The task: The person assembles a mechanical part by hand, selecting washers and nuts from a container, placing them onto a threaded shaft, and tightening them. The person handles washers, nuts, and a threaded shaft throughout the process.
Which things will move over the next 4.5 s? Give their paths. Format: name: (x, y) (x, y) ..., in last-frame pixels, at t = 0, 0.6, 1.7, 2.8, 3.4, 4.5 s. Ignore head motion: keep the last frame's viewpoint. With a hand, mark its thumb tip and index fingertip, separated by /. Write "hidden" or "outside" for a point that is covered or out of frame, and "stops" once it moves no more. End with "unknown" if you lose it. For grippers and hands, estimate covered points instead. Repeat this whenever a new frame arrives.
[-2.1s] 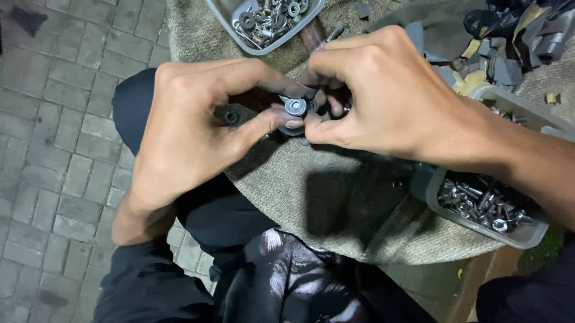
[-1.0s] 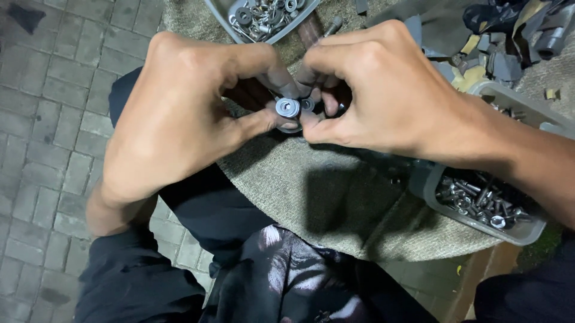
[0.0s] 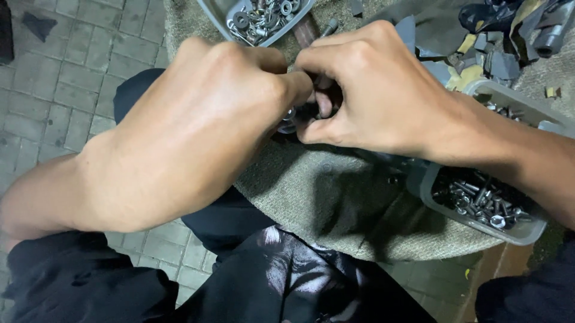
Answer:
left hand: (233, 111)/(290, 109) (240, 109)/(291, 116) (268, 114)/(281, 126) (233, 107)/(266, 123) (227, 103)/(247, 123) (232, 73)/(236, 87)
right hand: (314, 113)/(329, 101) (317, 113)/(327, 102) (318, 114)/(320, 103) (313, 121)/(324, 102) (316, 118)/(328, 103) (282, 107)/(285, 85)

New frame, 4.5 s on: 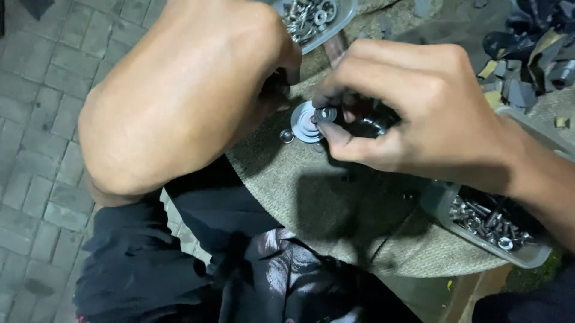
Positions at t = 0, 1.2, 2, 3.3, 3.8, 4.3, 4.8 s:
small steel nut: (327, 114) hidden (365, 92) hidden (358, 94) hidden hidden
left hand: (268, 78)/(274, 94) (262, 108)/(271, 119) (280, 86)/(303, 115) (290, 108)/(302, 134) (274, 104)/(289, 126) (334, 147)/(336, 94) (329, 150)/(343, 106)
right hand: (319, 118)/(327, 97) (342, 128)/(336, 93) (371, 103)/(380, 84) (369, 128)/(370, 94) (372, 113)/(362, 77) (400, 68)/(393, 37) (481, 130)/(448, 117)

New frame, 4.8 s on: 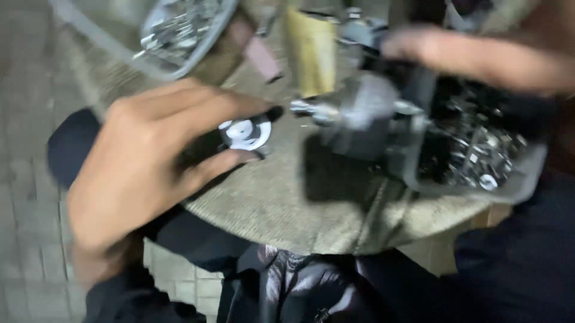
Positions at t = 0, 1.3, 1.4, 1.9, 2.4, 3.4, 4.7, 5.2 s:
bolt with stacked washers: (245, 132) (244, 131) (244, 129) (246, 133) (246, 133) (246, 135) (259, 129) (247, 134)
small steel nut: hidden hidden (227, 125) hidden hidden hidden (256, 126) (258, 126)
left hand: (261, 165)/(261, 111) (245, 169)/(240, 109) (241, 162)/(223, 120) (248, 161)/(230, 119) (249, 161)/(233, 127) (250, 163)/(232, 127) (249, 159)/(237, 124) (252, 159)/(228, 130)
right hand: (436, 74)/(401, 68) (445, 136)/(432, 128) (355, 122)/(335, 113) (228, 147)/(209, 139) (248, 130)/(226, 134) (235, 129)/(226, 134) (229, 164)/(265, 108) (235, 138)/(235, 134)

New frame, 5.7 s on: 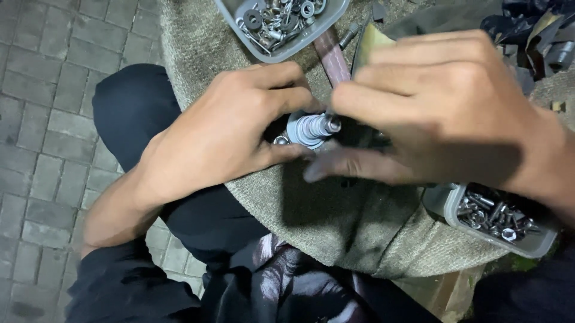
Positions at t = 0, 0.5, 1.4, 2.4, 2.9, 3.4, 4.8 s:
small steel nut: (332, 125) (328, 127) (330, 125) (326, 127) (321, 126) hidden (318, 128)
left hand: (306, 161)/(314, 110) (306, 159)/(313, 108) (311, 160)/(323, 105) (314, 140)/(295, 113) (314, 133)/(294, 120) (313, 145)/(290, 121) (314, 135)/(302, 123)
right hand: (302, 176)/(352, 107) (321, 137)/(385, 119) (325, 144)/(361, 110) (331, 136)/(328, 91) (323, 135)/(345, 108) (326, 146)/(328, 113) (320, 132)/(324, 113)

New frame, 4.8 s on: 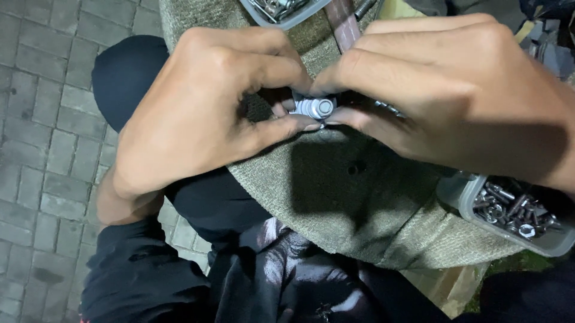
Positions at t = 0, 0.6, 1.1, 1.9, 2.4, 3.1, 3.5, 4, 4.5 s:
left hand: (320, 114)/(307, 100) (331, 128)/(319, 100) (332, 119)/(314, 98) (328, 122)/(315, 100) (338, 122)/(312, 100) (334, 128)/(319, 99) (332, 122)/(306, 98) (323, 124)/(312, 93) (329, 122)/(307, 97)
right hand: (327, 111)/(332, 89) (317, 127)/(351, 97) (315, 136)/(328, 82) (320, 132)/(327, 84) (328, 124)/(328, 99) (319, 116)/(353, 99) (330, 116)/(319, 90) (344, 116)/(337, 86) (330, 108)/(333, 95)

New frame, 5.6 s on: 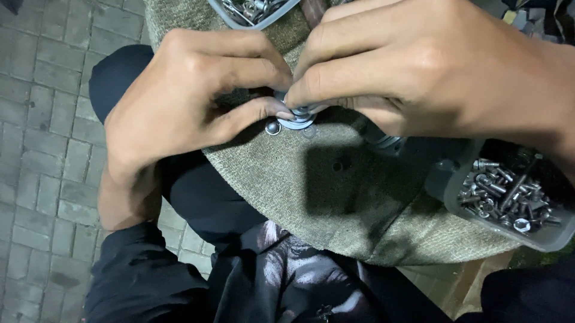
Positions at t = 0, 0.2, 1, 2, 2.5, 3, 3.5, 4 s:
bolt with stacked washers: (297, 115) (297, 116) (289, 110) (336, 86) (369, 69) (347, 34) (346, 77) (337, 80)
left hand: (288, 108)/(287, 94) (287, 107)/(281, 94) (305, 120)/(284, 93) (314, 139)/(301, 74) (350, 153)/(367, 19) (321, 119)/(342, 25) (325, 132)/(322, 26) (313, 107)/(298, 49)
right hand: (322, 70)/(295, 99) (318, 76)/(293, 104) (307, 87)/(295, 94) unknown

